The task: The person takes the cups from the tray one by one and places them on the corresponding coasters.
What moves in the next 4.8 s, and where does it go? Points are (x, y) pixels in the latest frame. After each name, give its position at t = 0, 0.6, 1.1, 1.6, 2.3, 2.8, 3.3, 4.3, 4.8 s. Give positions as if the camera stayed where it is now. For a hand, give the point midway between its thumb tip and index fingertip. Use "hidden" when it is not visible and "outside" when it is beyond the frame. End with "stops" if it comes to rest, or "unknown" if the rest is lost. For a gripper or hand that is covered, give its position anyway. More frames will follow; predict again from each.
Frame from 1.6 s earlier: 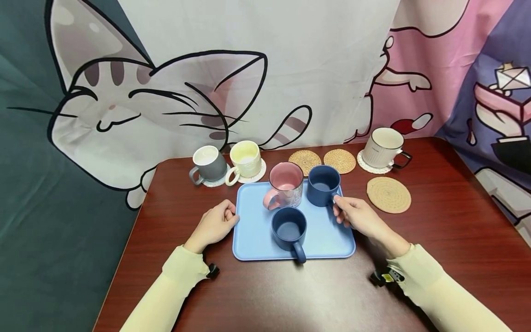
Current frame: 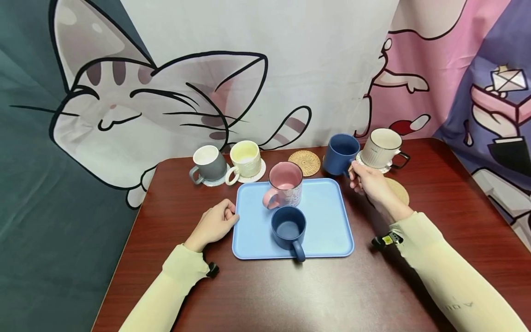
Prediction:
right hand: (352, 170) (354, 165) (354, 163) (352, 163) (352, 164) (352, 164) (356, 166) (339, 212) (312, 247)

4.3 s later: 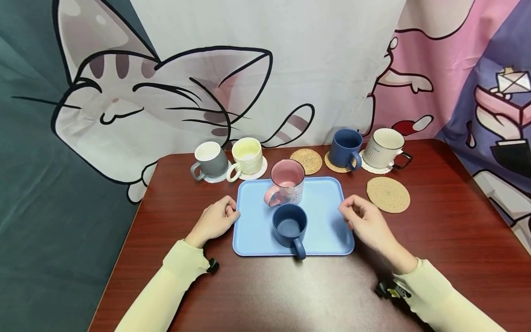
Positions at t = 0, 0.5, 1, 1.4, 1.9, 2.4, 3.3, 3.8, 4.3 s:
dark blue mug: (290, 225) (290, 225) (290, 225) (289, 226) (291, 226) (294, 226) (302, 225) (320, 218) (352, 199)
right hand: (341, 210) (313, 245) (299, 258) (294, 259) (298, 258) (309, 255) (321, 251) (339, 242) (368, 223)

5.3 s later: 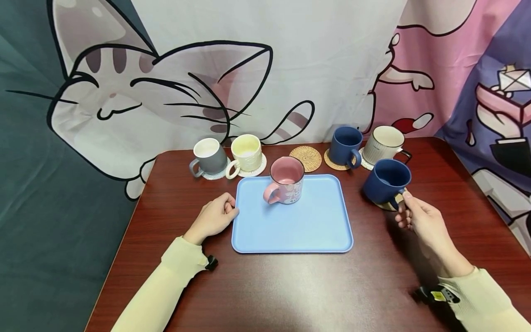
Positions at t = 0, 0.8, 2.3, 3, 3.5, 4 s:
dark blue mug: (387, 182) (397, 181) stops
right hand: (403, 202) (413, 201) (411, 201) (412, 199) (418, 196) (400, 196)

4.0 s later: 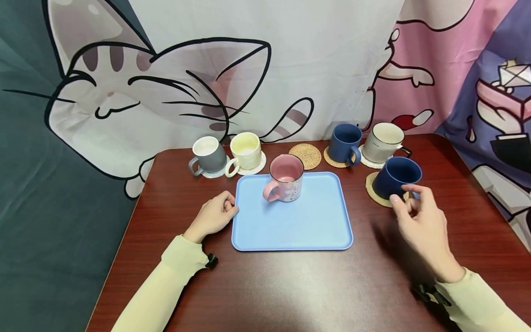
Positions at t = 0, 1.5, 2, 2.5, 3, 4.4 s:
right hand: (400, 193) (273, 201) (261, 198) (256, 192) (269, 199) (311, 191)

